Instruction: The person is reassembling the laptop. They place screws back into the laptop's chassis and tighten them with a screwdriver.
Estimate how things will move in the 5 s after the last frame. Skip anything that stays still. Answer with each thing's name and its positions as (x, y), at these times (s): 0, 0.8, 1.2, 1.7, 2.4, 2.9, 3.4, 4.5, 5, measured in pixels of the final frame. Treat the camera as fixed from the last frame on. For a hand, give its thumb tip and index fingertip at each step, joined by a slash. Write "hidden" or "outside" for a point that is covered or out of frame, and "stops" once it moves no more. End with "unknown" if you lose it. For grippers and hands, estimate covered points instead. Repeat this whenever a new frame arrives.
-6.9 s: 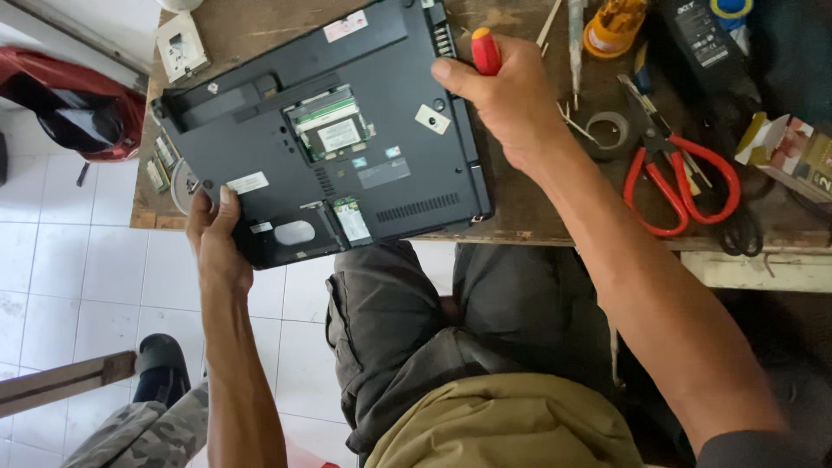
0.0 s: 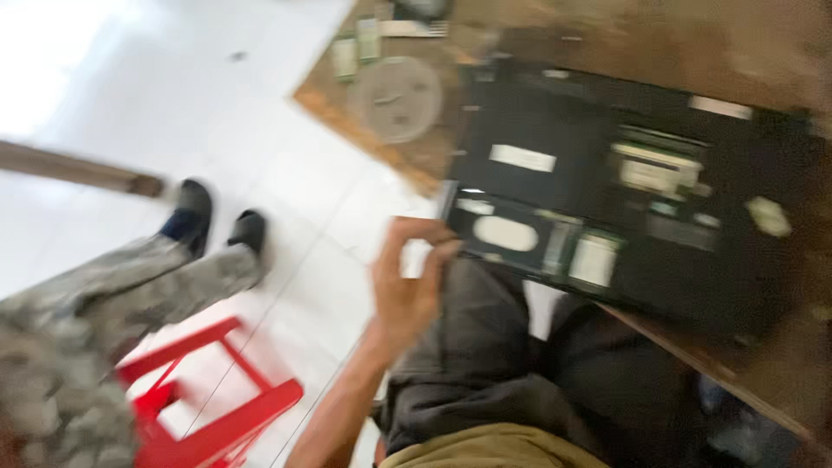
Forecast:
red and yellow screwdriver: hidden (774, 245) (551, 291) (525, 282) (465, 228) (459, 234) (456, 234) (441, 232) hidden
left hand: (457, 245)/(446, 237) (432, 250)/(397, 226) (451, 265)/(419, 240) (461, 266)/(441, 240) (444, 253)/(429, 218) (432, 257)/(425, 230) (429, 265)/(413, 230) (447, 260)/(429, 222) (447, 251)/(443, 221)

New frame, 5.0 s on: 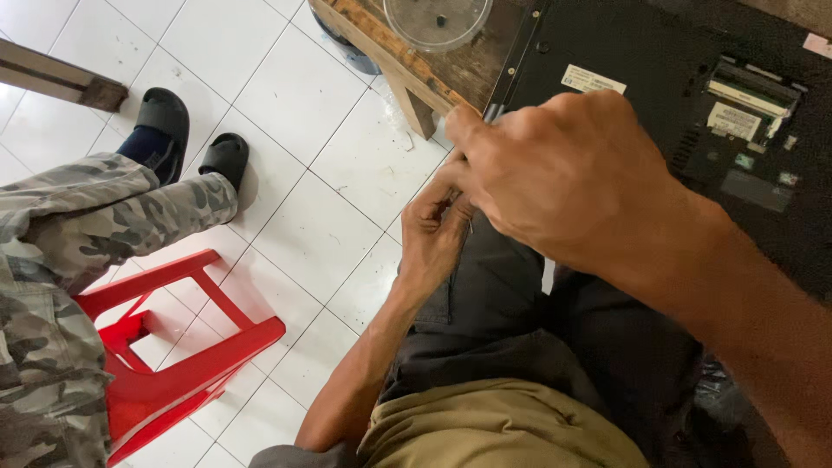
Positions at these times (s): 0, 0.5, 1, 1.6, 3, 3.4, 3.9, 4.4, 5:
left hand: (477, 193)/(474, 157) (465, 206)/(469, 154) (485, 191)/(481, 193) (480, 195)/(474, 206) (483, 192)/(456, 218) (478, 200)/(452, 221) (483, 202)/(485, 159) (481, 192)/(482, 191) (475, 206)/(455, 221)
right hand: (463, 159)/(491, 157) (433, 213)/(464, 157) (491, 181)/(463, 166) (435, 162)/(472, 128) (500, 193)/(461, 171) (480, 156)/(465, 151) (448, 199)/(469, 162) (480, 152)/(466, 147) (496, 195)/(457, 174)

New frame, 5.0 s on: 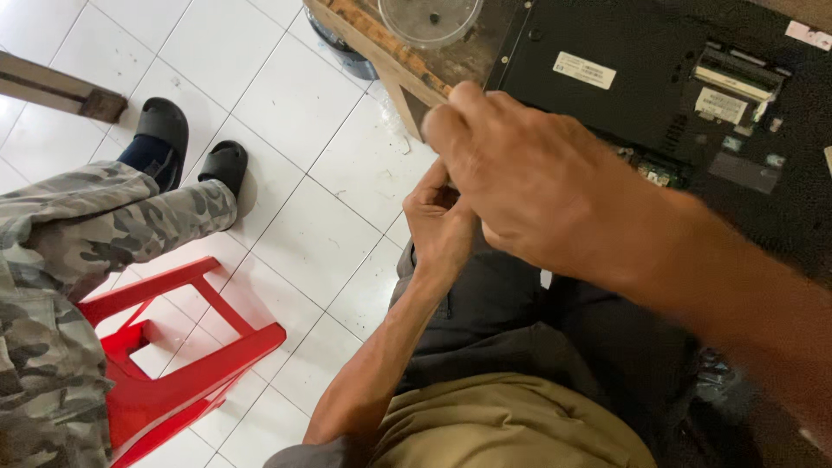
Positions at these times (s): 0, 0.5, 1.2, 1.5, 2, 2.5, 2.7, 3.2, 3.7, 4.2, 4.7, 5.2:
red and yellow screwdriver: hidden hidden hidden hidden hidden hidden hidden hidden hidden hidden (470, 153) (501, 125)
left hand: (473, 196)/(454, 210) (478, 184)/(472, 195) (472, 184)/(473, 185) (480, 180)/(472, 184) (472, 179)/(476, 166) (481, 172)/(459, 132) (485, 179)/(462, 135) (484, 175)/(456, 135) (487, 179)/(466, 202) (493, 184)/(463, 208) (492, 176)/(462, 138) (487, 183)/(471, 139)
right hand: (492, 180)/(454, 160) (489, 143)/(474, 135) (492, 162)/(480, 159) (491, 167)/(476, 156) (473, 154)/(484, 169) (501, 163)/(508, 166) (442, 195)/(476, 134) (485, 148)/(471, 141) (484, 167)/(466, 161) (468, 167)/(480, 170) (462, 163)/(480, 147) (469, 148)/(479, 106)

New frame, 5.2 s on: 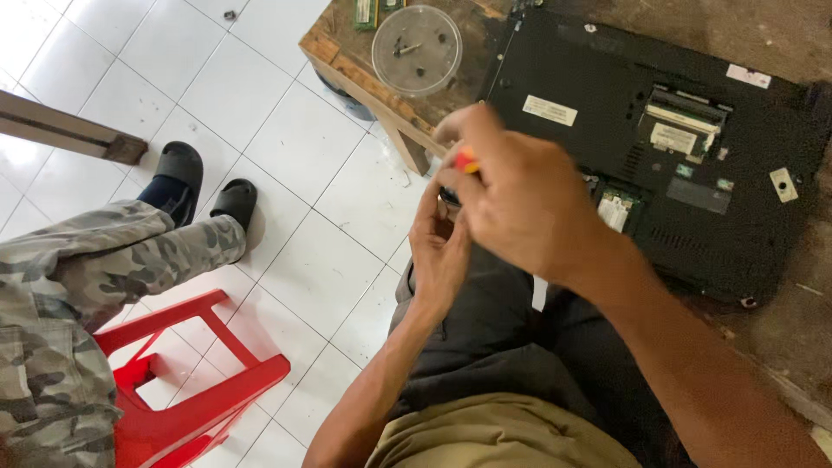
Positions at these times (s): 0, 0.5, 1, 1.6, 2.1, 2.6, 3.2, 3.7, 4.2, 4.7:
black laptop: (636, 156) (635, 168) (630, 170) (630, 170) (630, 170) (630, 170) (630, 170) (596, 147) (599, 113) (630, 92)
red and yellow screwdriver: (467, 164) (581, 177) (607, 183) (609, 234) (606, 247) (623, 260) (645, 272) outside outside outside
left hand: (465, 212)/(450, 174) (458, 194)/(464, 189) (402, 138)/(405, 143) (532, 238)/(537, 238) (537, 246)/(546, 246) (554, 260)/(559, 262) (570, 278)/(570, 267) (542, 225)/(521, 211) (526, 173)/(503, 153) (550, 118)/(551, 85)
right hand: (441, 183)/(447, 148) (558, 178)/(575, 153) (592, 188)/(605, 164) (602, 242)/(612, 218) (604, 255)/(608, 229) (617, 267)/(623, 242) (629, 278)/(650, 245) outside (780, 214)/(810, 227) outside

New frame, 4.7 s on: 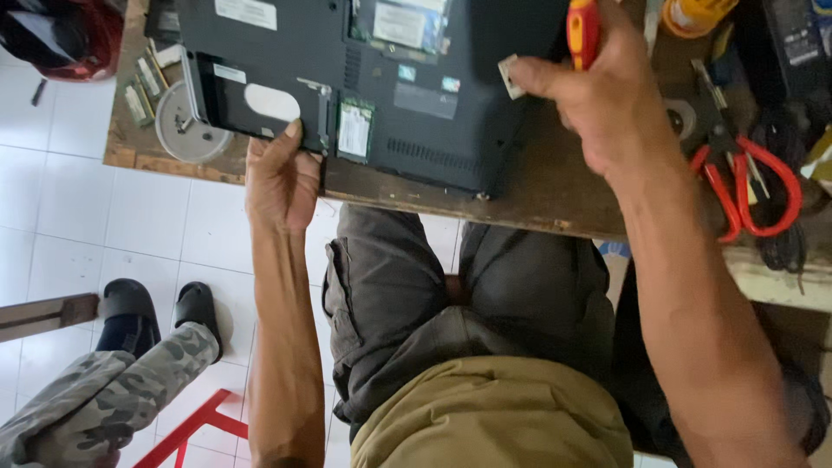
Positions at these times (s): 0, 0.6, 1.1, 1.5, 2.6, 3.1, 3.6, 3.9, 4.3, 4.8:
black laptop: (364, 72) (348, 49) (373, 54) (373, 58) (394, 81) stops
red and yellow screwdriver: (581, 32) (567, 25) (577, 33) (558, 35) hidden hidden hidden hidden (478, 156) (442, 170)
left hand: (298, 131)/(285, 103) (298, 132)/(277, 108) (301, 131)/(278, 144) (300, 125)/(287, 148) (156, 156)/(154, 147) (182, 131)/(175, 131) (127, 128)/(122, 134) (257, 169)/(262, 167) (361, 174)/(376, 169) (384, 179)/(381, 154)
right hand: (510, 74)/(542, 21) (501, 67)/(533, 17) (510, 71)/(547, 42) (496, 69)/(529, 47) unknown

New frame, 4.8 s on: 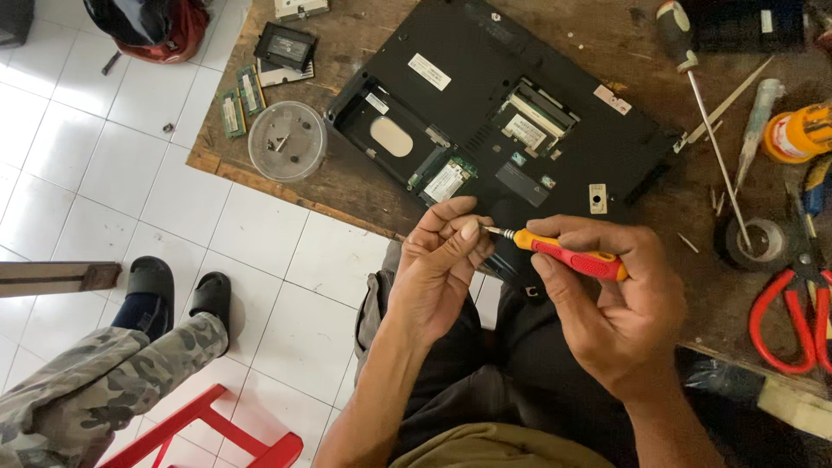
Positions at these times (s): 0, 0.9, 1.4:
red and yellow screwdriver: (559, 252) (603, 246) (628, 259)
small laptop screw: (482, 226) (518, 234) (535, 251)
left hand: (476, 235)/(475, 209) (508, 239)/(512, 218) (493, 245)/(498, 219)
right hand: (540, 264)/(571, 249) (576, 253)/(607, 234) (602, 266)/(630, 245)

